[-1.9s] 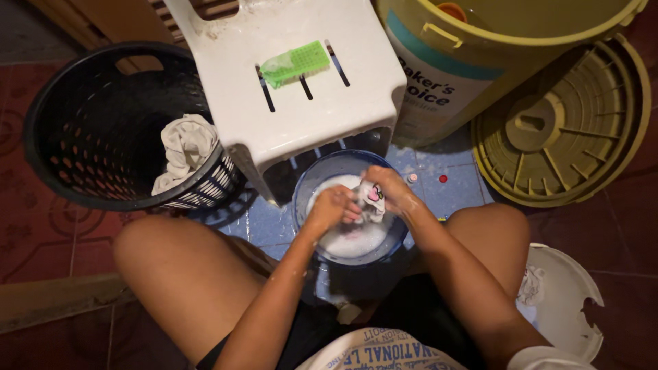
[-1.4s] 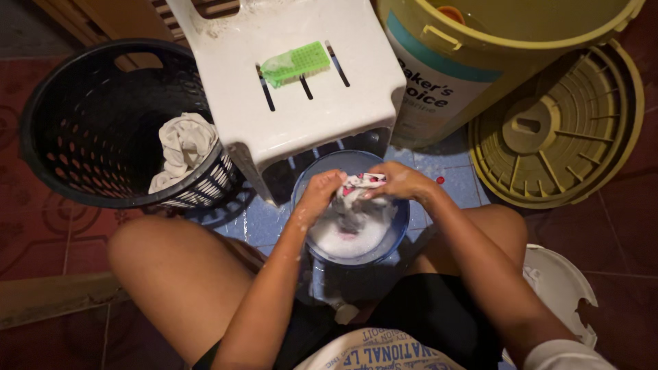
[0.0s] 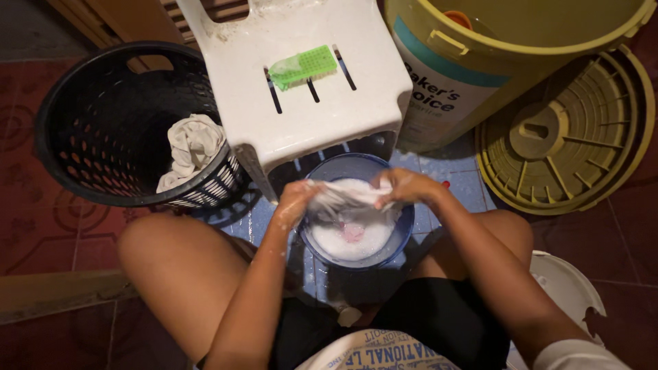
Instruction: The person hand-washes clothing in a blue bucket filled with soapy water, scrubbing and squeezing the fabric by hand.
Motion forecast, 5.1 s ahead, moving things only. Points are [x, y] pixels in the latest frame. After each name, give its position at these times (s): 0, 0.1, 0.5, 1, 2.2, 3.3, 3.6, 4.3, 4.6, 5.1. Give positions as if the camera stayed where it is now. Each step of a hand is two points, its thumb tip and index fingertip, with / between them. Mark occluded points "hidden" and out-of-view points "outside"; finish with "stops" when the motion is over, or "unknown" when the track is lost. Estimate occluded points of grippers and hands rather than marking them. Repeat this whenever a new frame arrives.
white garment with pink cartoon print: [347, 197] [345, 196] [350, 215] [354, 209] [345, 219] [347, 199] [354, 213] [363, 193] [353, 200] [357, 215]
left hand: [324, 184]/[325, 186] [325, 182]/[329, 185] [349, 181]/[360, 184] [355, 178]/[359, 196] [337, 178]/[355, 183] [322, 178]/[343, 183] [342, 186]/[358, 192] [362, 191]/[362, 181] [330, 170]/[334, 180] [346, 181]/[361, 184]
right hand: [378, 195]/[376, 183] [372, 205]/[367, 190] [336, 190]/[337, 187] [364, 216]/[358, 194] [326, 195]/[328, 193] [351, 204]/[344, 195] [343, 182]/[346, 180] [366, 176]/[369, 174] [379, 206]/[380, 198] [346, 181]/[348, 183]

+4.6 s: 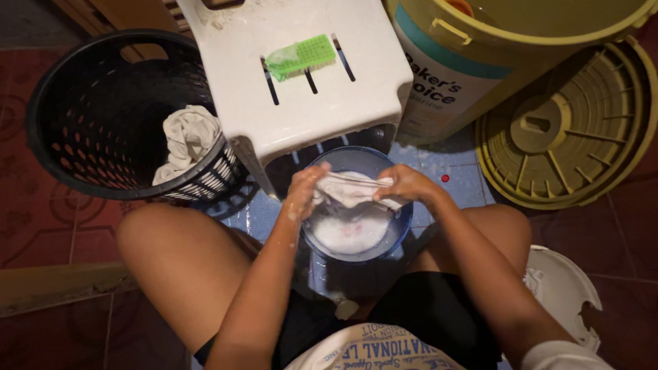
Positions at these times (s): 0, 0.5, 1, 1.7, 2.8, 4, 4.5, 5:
white garment with pink cartoon print: [352, 192] [355, 207] [364, 175] [353, 208] [356, 196] [362, 199] [341, 205] [354, 194]
left hand: [328, 162]/[332, 172] [345, 173]/[359, 177] [337, 167]/[345, 165] [345, 177]/[358, 181] [343, 192]/[340, 192] [343, 203]/[328, 204] [343, 169]/[358, 173] [346, 172]/[358, 174]
right hand: [378, 199]/[379, 191] [344, 173]/[347, 175] [406, 140]/[391, 150] [342, 177]/[346, 191] [374, 200]/[375, 193] [369, 171]/[373, 166] [329, 185]/[332, 175] [360, 163]/[369, 164]

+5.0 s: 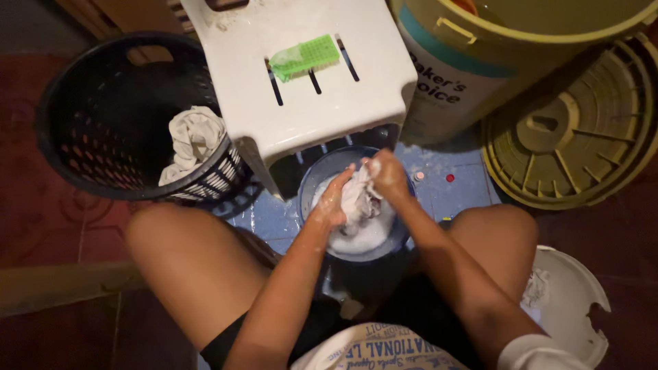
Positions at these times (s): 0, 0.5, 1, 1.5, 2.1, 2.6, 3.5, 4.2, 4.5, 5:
white garment with pink cartoon print: [359, 195] [355, 186] [347, 197] [344, 197] [372, 183] [350, 190] [346, 213] [340, 202] [342, 202] [331, 203]
left hand: [351, 173]/[363, 176] [340, 169]/[350, 169] [334, 169]/[347, 177] [342, 167]/[355, 178] [361, 206]/[355, 187] [323, 165]/[351, 170] [362, 196]/[365, 198] [318, 175]/[328, 176] [319, 182]/[330, 183] [341, 190]/[352, 190]
right hand: [365, 164]/[374, 165] [376, 170]/[378, 171] [342, 192]/[338, 187] [334, 189]/[332, 185] [382, 149]/[390, 152] [372, 173]/[359, 165] [373, 164]/[377, 169] [368, 193]/[371, 188] [342, 203]/[342, 190] [317, 215]/[320, 207]

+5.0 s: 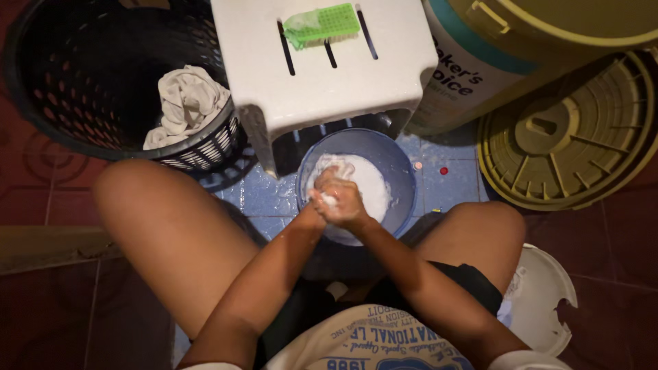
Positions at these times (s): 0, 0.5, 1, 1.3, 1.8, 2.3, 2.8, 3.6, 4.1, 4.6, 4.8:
white garment with pink cartoon print: [331, 181] [347, 180] [338, 188] [337, 185] [355, 166] [342, 181] [352, 175] [344, 166] [333, 182] [347, 166] [349, 173]
left hand: [340, 169]/[351, 170] [333, 158]/[339, 160] [337, 170]/[348, 173] [333, 155]/[350, 166] [339, 159]/[335, 164] [338, 161]/[353, 168] [356, 161]/[353, 166] [321, 135]/[336, 138] [337, 153]/[347, 161] [328, 141]/[335, 141] [325, 147]/[332, 148]
right hand: [318, 192]/[322, 184] [358, 201]/[363, 176] [333, 168]/[339, 153] [334, 175]/[334, 169] [372, 179]/[383, 148] [327, 168]/[333, 162] [364, 173]/[367, 155] [366, 175]/[368, 159] [329, 159]/[330, 154] [363, 189]/[364, 169] [370, 183]/[362, 161]

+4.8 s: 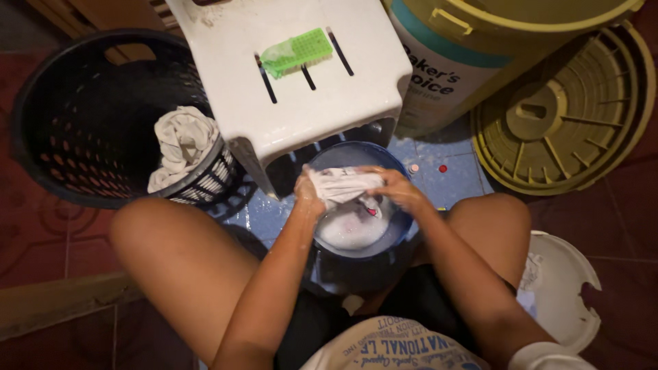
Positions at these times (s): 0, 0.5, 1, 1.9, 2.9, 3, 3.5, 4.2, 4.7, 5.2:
white garment with pink cartoon print: [347, 188] [333, 198] [358, 203] [363, 173] [339, 204] [350, 193] [345, 186] [334, 198] [340, 182] [340, 200]
left hand: [319, 166]/[327, 166] [336, 172]/[345, 175] [342, 186]/[346, 182] [341, 172]/[345, 172] [336, 170]/[350, 173] [347, 169]/[361, 175] [305, 155]/[319, 157] [331, 172]/[343, 176] [303, 164]/[312, 162] [332, 178]/[343, 180]
right hand: [367, 196]/[357, 175] [327, 182]/[326, 171] [375, 203]/[371, 203] [374, 153]/[386, 148] [327, 175]/[326, 180] [350, 147]/[352, 158] [366, 187]/[360, 181] [328, 188]/[328, 183] [360, 189]/[358, 182] [327, 172]/[331, 165]

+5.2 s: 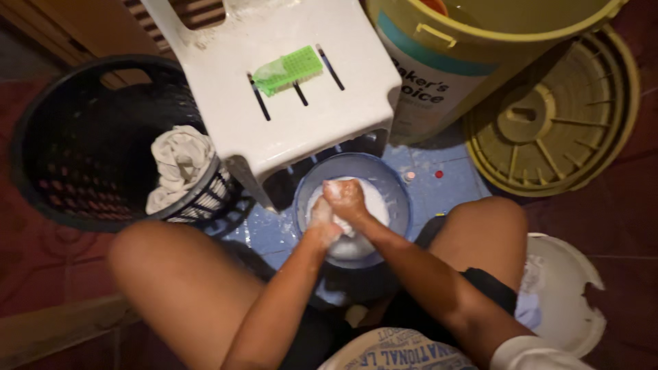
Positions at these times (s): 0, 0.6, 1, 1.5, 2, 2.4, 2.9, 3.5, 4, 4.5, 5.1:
white garment with pink cartoon print: [339, 211] [355, 199] [342, 208] [345, 223] [345, 207] [351, 200] [329, 185] [342, 197] [332, 190] [323, 206] [343, 199]
left hand: [330, 190]/[342, 191] [347, 181]/[347, 186] [296, 165]/[313, 166] [330, 185]/[344, 189] [339, 178]/[324, 181] [349, 194]/[348, 185] [330, 177]/[348, 182] [347, 201]/[341, 201] [300, 172]/[310, 183] [324, 177]/[337, 179] [348, 191]/[343, 178]
right hand: [325, 184]/[328, 178] [352, 173]/[351, 181] [367, 213]/[368, 203] [323, 184]/[325, 190] [354, 188]/[355, 186] [359, 208]/[358, 200] [318, 200]/[316, 191] [361, 161]/[364, 161] [366, 186]/[348, 178] [311, 189]/[317, 191] [346, 196]/[352, 189]

